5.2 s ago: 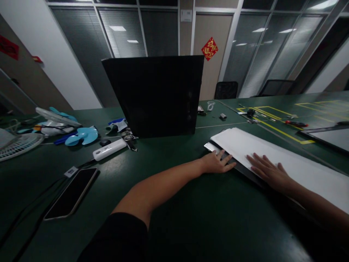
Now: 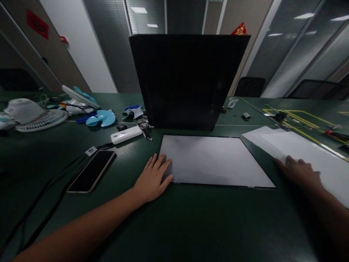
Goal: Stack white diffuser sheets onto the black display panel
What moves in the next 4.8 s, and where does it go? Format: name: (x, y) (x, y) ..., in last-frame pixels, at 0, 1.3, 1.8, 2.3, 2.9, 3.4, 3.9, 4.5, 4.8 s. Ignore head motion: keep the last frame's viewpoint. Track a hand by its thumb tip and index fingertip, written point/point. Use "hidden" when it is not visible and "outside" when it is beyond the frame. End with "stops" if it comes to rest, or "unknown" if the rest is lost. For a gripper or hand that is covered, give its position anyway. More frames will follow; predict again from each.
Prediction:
translucent white diffuser sheet: hidden (289, 146) (246, 146) (226, 161) (212, 159) (208, 160) stops
translucent white diffuser sheet: hidden (270, 144) (270, 144) (270, 144) (270, 144) (270, 144) (273, 149) (277, 151) (252, 157)

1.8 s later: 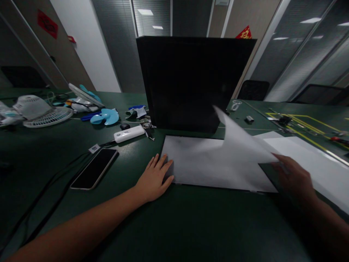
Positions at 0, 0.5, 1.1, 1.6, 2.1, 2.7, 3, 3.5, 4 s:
translucent white diffuser sheet: (248, 149) (228, 164) (213, 162) (210, 162) (210, 162) (210, 162) (210, 162) hidden hidden
translucent white diffuser sheet: (275, 144) (275, 144) (275, 144) (275, 144) (277, 153) (282, 155) (255, 161) (234, 164) (216, 163)
right hand: (272, 165)/(269, 155) (250, 171)/(245, 160) (256, 165)/(258, 165) (260, 164)/(261, 162) (281, 164)/(291, 164) (280, 163)/(283, 162) (256, 173)/(250, 169) (243, 190)/(229, 183) (250, 171)/(246, 160)

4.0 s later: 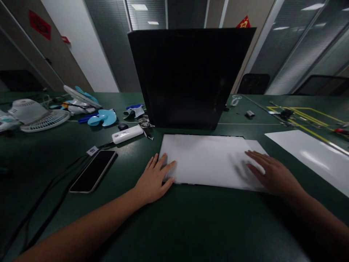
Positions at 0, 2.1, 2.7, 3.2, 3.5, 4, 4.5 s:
glossy opaque white sheet: (315, 156) hidden (293, 148) (228, 161) (225, 161) (216, 159) (211, 159)

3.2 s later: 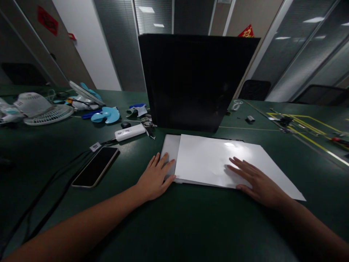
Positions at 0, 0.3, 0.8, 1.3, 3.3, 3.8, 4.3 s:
glossy opaque white sheet: (229, 163) (225, 164) (217, 162) (212, 161) (220, 165) stops
left hand: (175, 177)/(174, 161) (175, 177)/(174, 160) (175, 177)/(173, 158) (178, 184)/(174, 160) stops
right hand: (238, 184)/(230, 166) (269, 166)/(279, 165) (256, 169)/(258, 160) (253, 171)/(254, 158) unknown

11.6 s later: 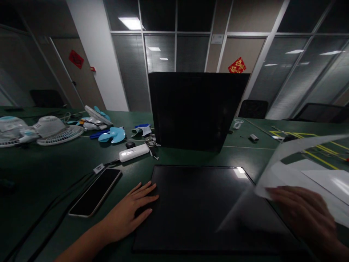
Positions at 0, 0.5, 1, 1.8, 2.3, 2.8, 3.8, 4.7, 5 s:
translucent white diffuser sheet: (278, 175) (234, 203) (207, 208) (211, 232) (211, 232) (211, 232) hidden hidden hidden
translucent white diffuser sheet: (297, 178) (297, 178) (297, 178) (225, 201) (215, 194) (205, 201) (209, 243) stops
translucent white diffuser sheet: (311, 170) (311, 170) (311, 170) (311, 170) (311, 170) (311, 170) (328, 196) (304, 194) (237, 196)
left hand: (150, 209)/(160, 196) (148, 211)/(158, 190) (150, 217)/(161, 197) (151, 217)/(161, 198) (150, 217)/(159, 190) (150, 215)/(160, 194) (149, 223)/(161, 202) (151, 227)/(162, 199) (151, 227)/(162, 197)
right hand: (275, 205)/(263, 194) (233, 226)/(223, 212) (241, 210)/(231, 190) (232, 231)/(221, 196) (233, 221)/(225, 202) (243, 216)/(236, 189) (284, 187)/(287, 182) (239, 229)/(228, 217) (247, 201)/(240, 186)

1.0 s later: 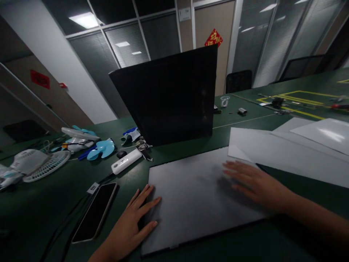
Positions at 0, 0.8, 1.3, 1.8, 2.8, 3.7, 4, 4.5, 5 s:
translucent white diffuser sheet: (202, 198) (204, 224) (204, 224) (204, 224) hidden hidden hidden hidden hidden
translucent white diffuser sheet: (273, 153) (219, 186) (209, 181) (202, 190) (210, 230) stops
translucent white diffuser sheet: (305, 140) (305, 140) (305, 140) (305, 140) (313, 152) (274, 172) (217, 186) (212, 181) (214, 190)
left hand: (154, 220)/(159, 198) (154, 220)/(160, 199) (153, 220)/(155, 193) (152, 219)/(158, 196) (153, 227)/(160, 204) stops
right hand: (238, 187)/(225, 170) (231, 211)/(216, 180) (232, 200)/(223, 184) (242, 191)/(232, 167) (276, 152)/(278, 146) (237, 207)/(226, 198) (242, 176)/(234, 164) (241, 180)/(232, 169) (251, 190)/(238, 178)

